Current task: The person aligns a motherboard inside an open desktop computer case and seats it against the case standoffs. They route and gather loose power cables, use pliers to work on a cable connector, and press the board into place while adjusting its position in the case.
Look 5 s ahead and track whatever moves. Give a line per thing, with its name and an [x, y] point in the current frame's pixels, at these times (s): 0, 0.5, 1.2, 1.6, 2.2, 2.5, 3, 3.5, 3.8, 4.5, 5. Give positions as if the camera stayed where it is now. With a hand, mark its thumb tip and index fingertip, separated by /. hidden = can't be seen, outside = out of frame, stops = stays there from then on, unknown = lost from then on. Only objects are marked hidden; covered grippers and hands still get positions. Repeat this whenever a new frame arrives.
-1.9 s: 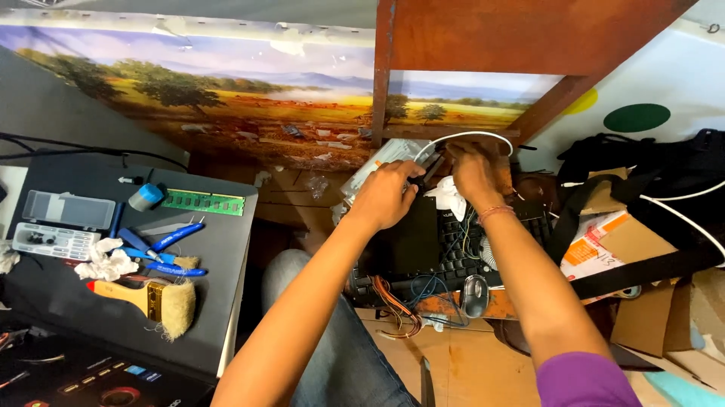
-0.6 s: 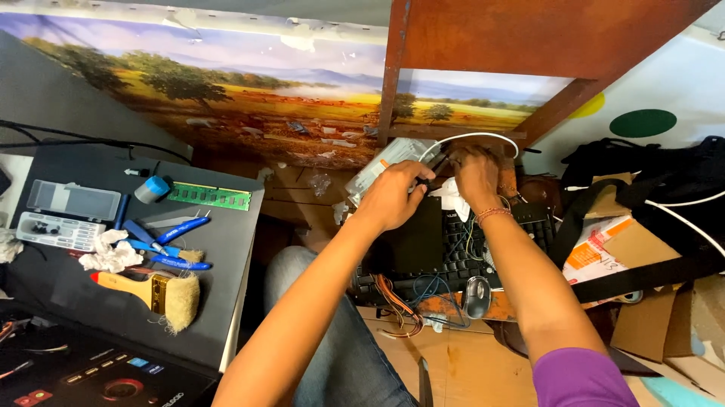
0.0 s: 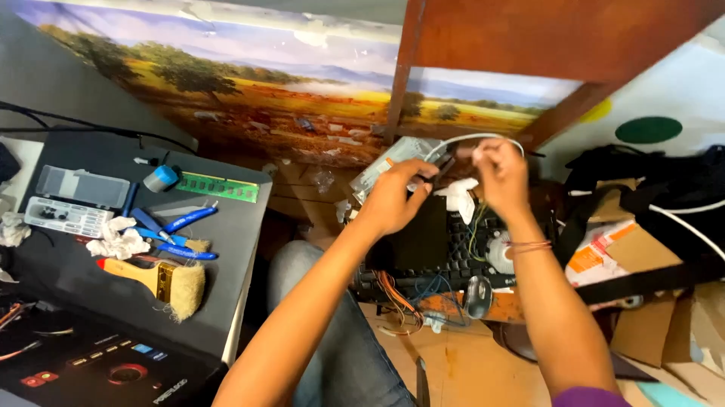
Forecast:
black zip tie: hidden [466, 161] [330, 219] [90, 341] outside outside outside outside outside outside outside
bundle of multicolored wires: [17, 333] [17, 333] [17, 333] [17, 333] [97, 336] [106, 338] [78, 369] [64, 381] [66, 374] [26, 399] [24, 402]
left hand: [427, 186]/[433, 171] [440, 189]/[442, 175] [318, 267]/[308, 240] outside outside outside outside outside outside outside outside
right hand: [473, 156]/[476, 151] [479, 154]/[486, 145] [340, 213]/[334, 201] [91, 349]/[66, 345] outside outside outside outside outside outside outside

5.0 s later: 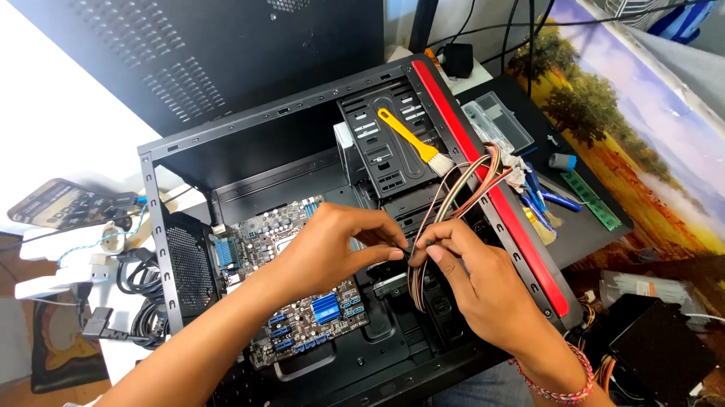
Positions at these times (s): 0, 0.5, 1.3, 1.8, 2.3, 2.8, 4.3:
black zip tie: [409, 251] [410, 255] [403, 253] [408, 255] [413, 257] [419, 257] [428, 240]
left hand: [398, 258]/[402, 246] [396, 259]/[404, 248] [392, 248]/[391, 235] [386, 242]/[384, 231] [390, 245]/[386, 234] [389, 244]/[379, 233] [413, 249]/[426, 224]
right hand: [430, 252]/[424, 243] [438, 249]/[430, 245] [444, 249]/[428, 247] [451, 268]/[448, 268] [444, 285]/[449, 276] [459, 273]/[457, 256] [443, 254]/[444, 235]

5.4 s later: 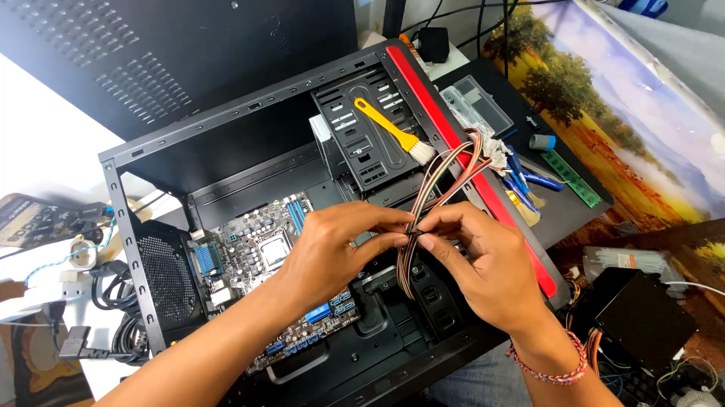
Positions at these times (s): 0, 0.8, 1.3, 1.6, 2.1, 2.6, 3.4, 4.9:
black zip tie: [411, 231] [412, 234] [410, 233] [409, 234] [408, 240] [412, 243] [415, 258] [406, 253]
left hand: [403, 241]/[408, 215] [405, 243]/[406, 218] [403, 246]/[406, 217] [402, 247]/[406, 219] [403, 250]/[408, 222] [407, 249]/[409, 234] [406, 269]/[401, 253] [398, 264]/[394, 240]
right hand: [426, 242]/[425, 226] [424, 244]/[425, 228] [421, 245]/[422, 230] [422, 246]/[422, 230] [416, 251]/[420, 225] [422, 248]/[422, 236] [428, 265]/[431, 253] [413, 264]/[421, 248]

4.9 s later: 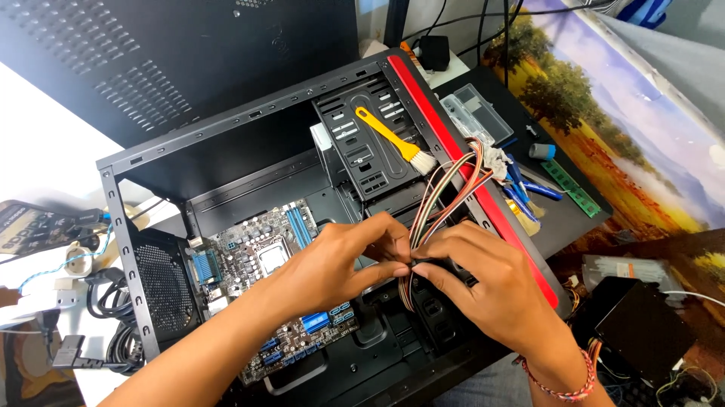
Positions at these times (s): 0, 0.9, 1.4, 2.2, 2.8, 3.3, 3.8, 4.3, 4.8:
left hand: [404, 274]/[399, 249] [393, 257]/[408, 231] [380, 257]/[378, 238] [368, 255]/[355, 233] [369, 260]/[365, 248] [387, 292]/[382, 271] [397, 282]/[404, 267] [402, 262]/[402, 249] [404, 272]/[407, 259]
right hand: [418, 273]/[426, 257] [445, 251]/[449, 237] [436, 268]/[445, 260] [436, 281]/[444, 270] [429, 295]/[433, 277] [440, 282]/[439, 269] [427, 279]/[416, 261] [427, 272]/[426, 254] [431, 271]/[431, 253]

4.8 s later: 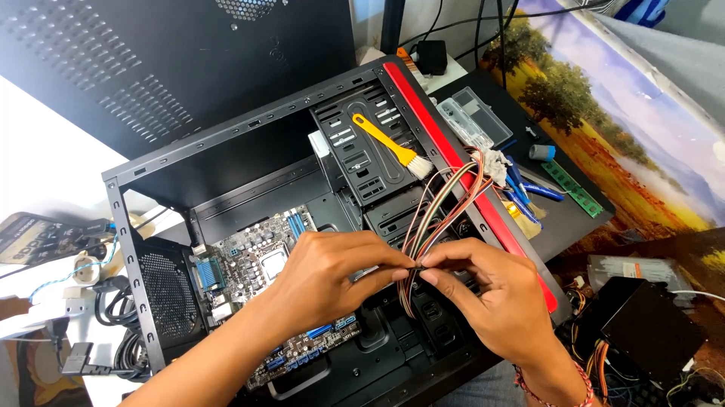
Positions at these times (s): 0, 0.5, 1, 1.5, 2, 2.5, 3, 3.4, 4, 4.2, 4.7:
black zip tie: [416, 267] [415, 266] [413, 266] [411, 267] [412, 270] [416, 271] [419, 277] [421, 282] [422, 287] [424, 293] [426, 294]
left hand: [401, 278]/[404, 265] [402, 275]/[402, 263] [397, 273]/[400, 260] [399, 275]/[400, 261] [404, 282]/[403, 265] [411, 284]/[407, 267] [412, 287]/[401, 270] [408, 289]/[401, 274] [414, 301]/[405, 282] stops
right hand: [429, 276]/[429, 257] [427, 276]/[428, 259] [427, 274]/[429, 256] [422, 275]/[426, 258] [425, 280]/[425, 264] [428, 276]/[427, 268] [430, 282]/[434, 269] [445, 288]/[449, 275] [421, 294]/[434, 291] [427, 299]/[445, 299] [438, 305]/[461, 303]

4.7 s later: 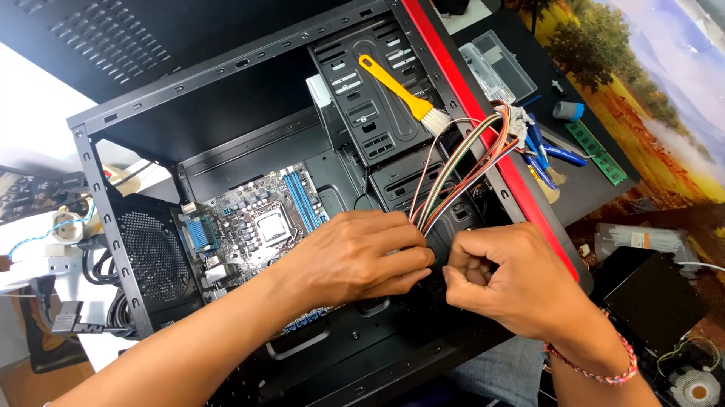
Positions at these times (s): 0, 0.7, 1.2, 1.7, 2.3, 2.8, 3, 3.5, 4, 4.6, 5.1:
black zip tie: [438, 268] [453, 264] [433, 257] [425, 256] [442, 257] [441, 258] [440, 254] [440, 258] stops
left hand: [422, 277]/[417, 259] [413, 258]/[408, 250] [416, 261]/[411, 249] [414, 258]/[410, 245] [411, 259]/[404, 248] [401, 259]/[406, 246] [406, 251]/[406, 240] [409, 261]/[410, 246] [403, 261]/[410, 246] [409, 264]/[410, 245] [401, 257]/[404, 244]
right hand: [450, 279]/[475, 279] [507, 283]/[524, 285] [455, 251]/[462, 246] [432, 254]/[444, 256] [431, 260]/[459, 267] [427, 265]/[448, 270] [428, 257]/[441, 267] [426, 259]/[448, 271] [427, 266]/[448, 271] [428, 259]/[452, 268] [427, 268]/[449, 273]

